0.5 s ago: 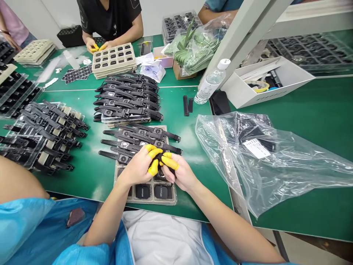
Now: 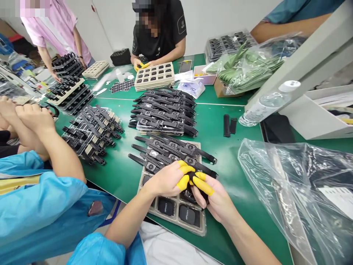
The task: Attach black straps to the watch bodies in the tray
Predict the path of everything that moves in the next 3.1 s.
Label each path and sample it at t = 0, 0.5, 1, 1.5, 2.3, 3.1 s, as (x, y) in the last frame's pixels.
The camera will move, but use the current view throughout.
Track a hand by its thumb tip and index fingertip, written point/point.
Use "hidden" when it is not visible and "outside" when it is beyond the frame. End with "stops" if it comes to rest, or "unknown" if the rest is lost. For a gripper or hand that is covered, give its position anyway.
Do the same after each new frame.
black watch with strap: (192, 180) (182, 177) (190, 180) (194, 180) (193, 187) (191, 189)
left hand: (188, 179)/(198, 173) (171, 157)/(171, 154) (185, 178)/(201, 170) (191, 180)/(202, 169) (191, 184)/(195, 176) (190, 184)/(194, 177)

